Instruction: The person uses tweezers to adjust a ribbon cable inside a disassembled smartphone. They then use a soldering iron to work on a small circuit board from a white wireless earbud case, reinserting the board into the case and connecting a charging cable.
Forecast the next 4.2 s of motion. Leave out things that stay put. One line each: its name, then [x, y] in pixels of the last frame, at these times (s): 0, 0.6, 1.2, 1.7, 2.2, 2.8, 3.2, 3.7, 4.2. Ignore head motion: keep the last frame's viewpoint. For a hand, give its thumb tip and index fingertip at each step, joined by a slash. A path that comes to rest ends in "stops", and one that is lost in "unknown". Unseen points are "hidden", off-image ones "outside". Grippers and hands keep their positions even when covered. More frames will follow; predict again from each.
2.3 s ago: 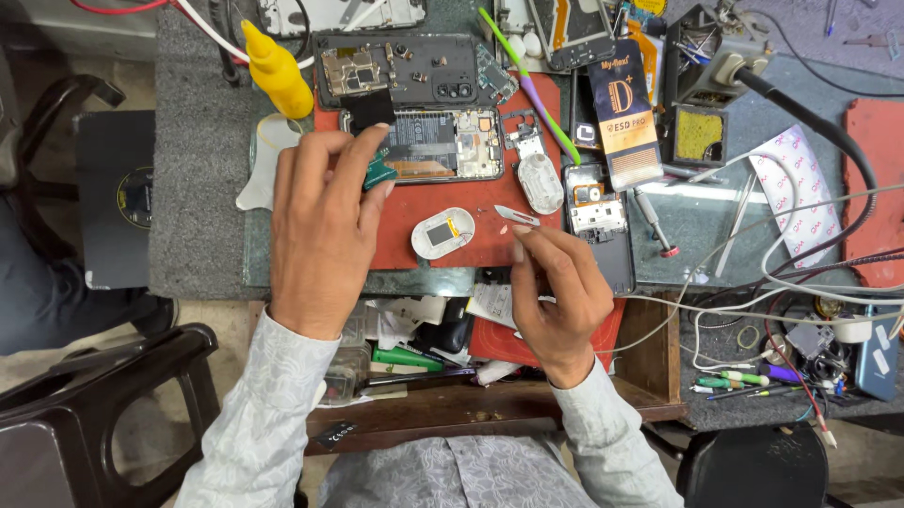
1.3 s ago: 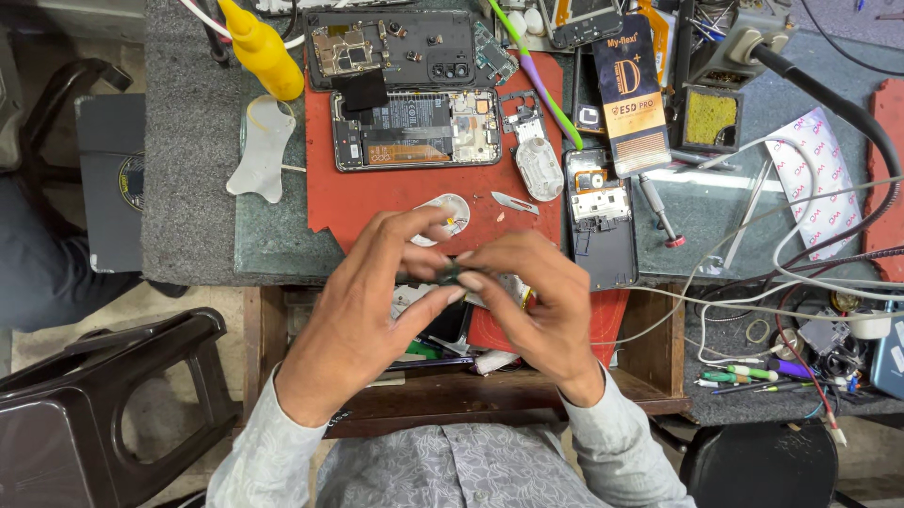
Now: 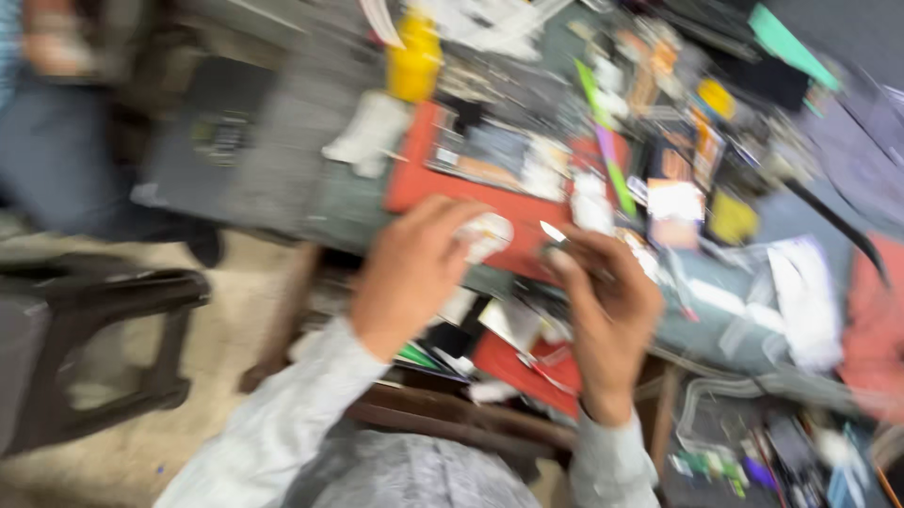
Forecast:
small green circuit board: [551, 257] [583, 257] [578, 266] [566, 279] [550, 263] [564, 290] [582, 294] stops
white earbud case shell with battery: [484, 234] [540, 239] [554, 245] [575, 233] [575, 233] [575, 233] [568, 253] [555, 259] [555, 259]
left hand: [468, 246]/[482, 214] [519, 279]/[541, 204] [538, 288]/[549, 210] [553, 301]/[568, 252] [541, 280]/[546, 234] [562, 320]/[573, 237] [555, 294]/[570, 214] [562, 306]/[556, 221] [560, 302]/[560, 287]
right hand: [562, 263]/[570, 242] [602, 262]/[603, 236] [599, 273]/[598, 247] [584, 282]/[585, 256] [568, 309]/[579, 284] [586, 296]/[593, 283] [606, 295]/[604, 281] [606, 293]/[604, 278] [598, 295]/[599, 282]

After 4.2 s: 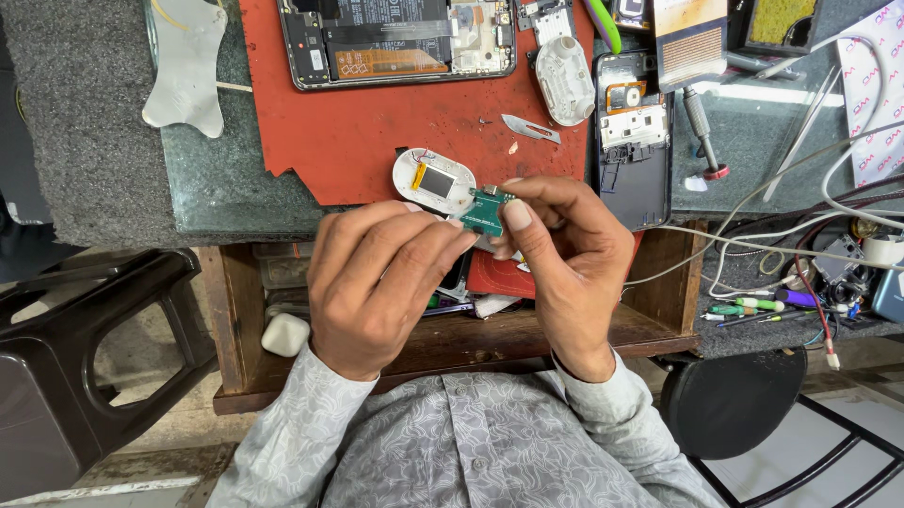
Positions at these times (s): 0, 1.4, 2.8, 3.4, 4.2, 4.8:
small green circuit board: [484, 212] [476, 236] [475, 156] [485, 151] stops
white earbud case shell with battery: [434, 182] [434, 182] [436, 187] [422, 180] [436, 188] [373, 174]
left hand: [463, 239]/[450, 226] [477, 264]/[454, 229] [461, 226]/[409, 148] [419, 219]/[396, 163] [424, 195]/[426, 134] [397, 161]/[395, 130]
right hand: [515, 209]/[513, 187] [515, 226]/[494, 209] [483, 140]/[491, 108] [450, 222]/[464, 182] [526, 169]/[488, 123] [466, 175]/[477, 114]

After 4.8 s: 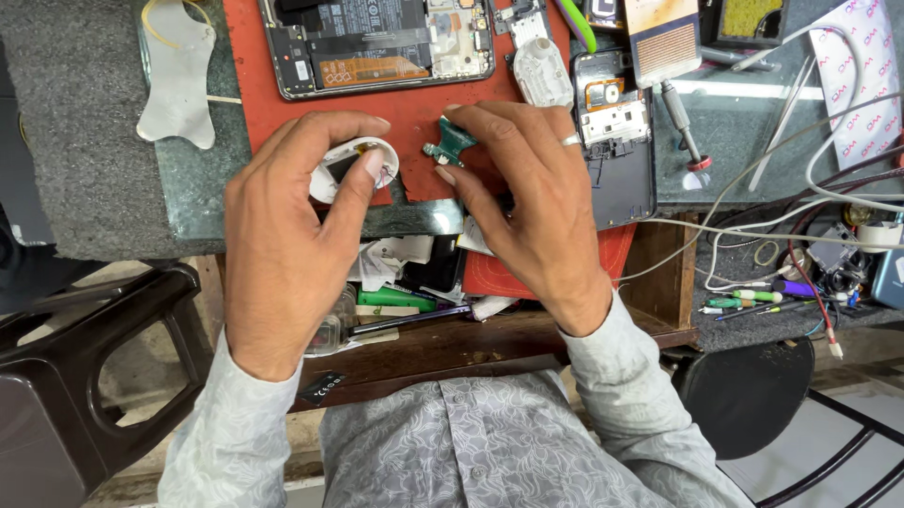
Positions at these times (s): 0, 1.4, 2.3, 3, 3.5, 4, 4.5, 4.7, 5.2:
small green circuit board: [451, 141] [463, 123] [437, 186] [447, 163] [422, 153] [448, 148] [460, 140] stops
white earbud case shell with battery: [355, 168] [368, 167] [413, 188] [366, 190] [383, 177] [415, 183] [424, 181] stops
left hand: [376, 155]/[373, 126] [361, 180]/[357, 111] [421, 213]/[397, 144] [376, 182]/[376, 132] [404, 162]/[395, 135] [428, 173]/[421, 148] [437, 171]/[429, 143] [433, 169]/[420, 145] [438, 171]/[429, 146]
right hand: [445, 168]/[449, 108] [483, 142]/[483, 113] [462, 207]/[452, 146] [482, 184]/[472, 164] [487, 160]/[465, 126] [445, 193]/[469, 126] [454, 194]/[486, 126] [471, 182]/[494, 143] [459, 188]/[495, 152]

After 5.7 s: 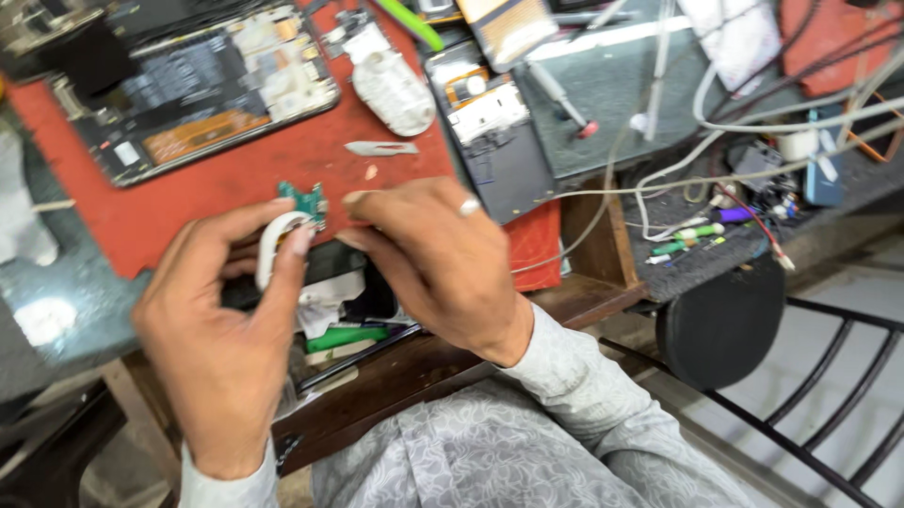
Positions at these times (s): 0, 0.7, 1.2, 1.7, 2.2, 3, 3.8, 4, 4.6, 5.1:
small green circuit board: [304, 202] [318, 208] [311, 204] [304, 197] [305, 198] [299, 197] [297, 194] [295, 193] [291, 184] [288, 185]
black soldering iron: hidden hidden hidden hidden [746, 5] [797, 270] [484, 279] [466, 281] [453, 266] [449, 265]
right hand: [368, 228]/[379, 205] [791, 172]/[792, 151] outside unknown

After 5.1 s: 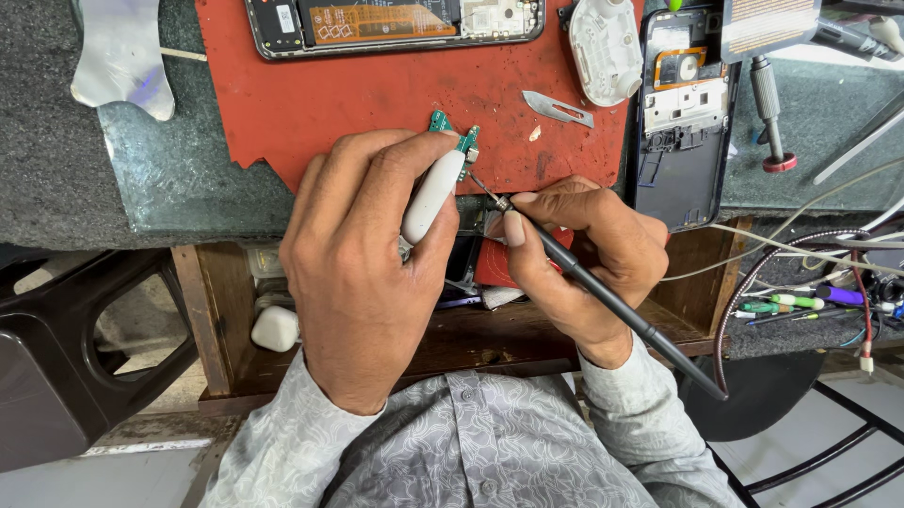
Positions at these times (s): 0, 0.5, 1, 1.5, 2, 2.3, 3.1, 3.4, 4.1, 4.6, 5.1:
small green circuit board: [458, 135] [456, 134] [453, 137] [455, 137] [454, 137] [455, 141] [463, 144] [464, 150] [470, 152] [480, 155] [480, 155]
white earbud case shell with battery: [434, 195] [434, 193] [434, 198] [437, 196] [436, 197] [434, 199] [434, 203] [432, 204] [437, 207] [443, 207] [447, 208]
black soldering iron: [593, 286] [587, 282] [586, 285] [584, 284] [591, 280] [599, 275] [549, 259] [543, 268] [577, 263] [556, 266] [556, 265]
left hand: [448, 188]/[439, 154] [445, 192]/[440, 153] [446, 191]/[441, 153] [444, 191]/[439, 151] [444, 190]/[439, 153] [446, 197]/[440, 157] [444, 202]/[444, 159] [443, 197]/[450, 152] [455, 190]/[458, 153] [460, 193]/[469, 148] [462, 195]/[477, 149]
right hand: [513, 211]/[536, 206] [505, 208]/[529, 205] [501, 211]/[525, 209] [503, 209]/[522, 204] [516, 207]/[535, 205] [543, 209]/[564, 195] [468, 181]/[496, 167] [466, 195]/[496, 180] [519, 182]/[538, 174] [507, 187]/[516, 178] [495, 186]/[516, 175]

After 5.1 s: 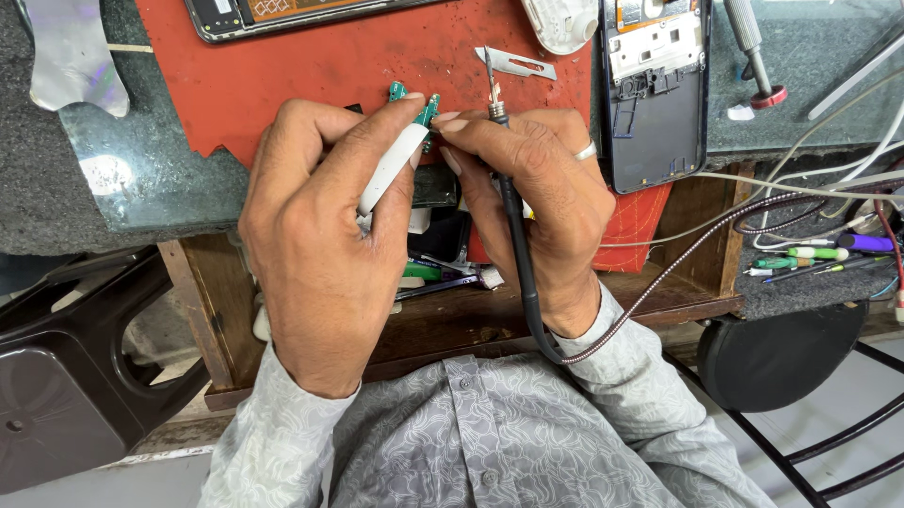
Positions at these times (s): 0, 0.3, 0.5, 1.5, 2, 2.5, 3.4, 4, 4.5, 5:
black soldering iron: [514, 219] [514, 218] [515, 218] [550, 267] [547, 267] [562, 256] [520, 241] [499, 231] [498, 230] [537, 224]
left hand: [410, 155]/[412, 101] [416, 151]/[409, 105] [418, 151]/[411, 105] [413, 154]/[408, 119] [412, 148]/[409, 114] [412, 150]/[407, 117] [416, 146]/[406, 100] [411, 149]/[400, 90] [415, 158]/[408, 102] [417, 153]/[408, 102]
right hand: [445, 143]/[456, 123] [445, 143]/[456, 123] [447, 144]/[457, 122] [479, 203]/[496, 186] [477, 202]/[491, 187] [509, 193]/[528, 170] [453, 181]/[468, 162] [428, 165]/[451, 154] [435, 167]/[452, 154] [479, 157]/[493, 144]

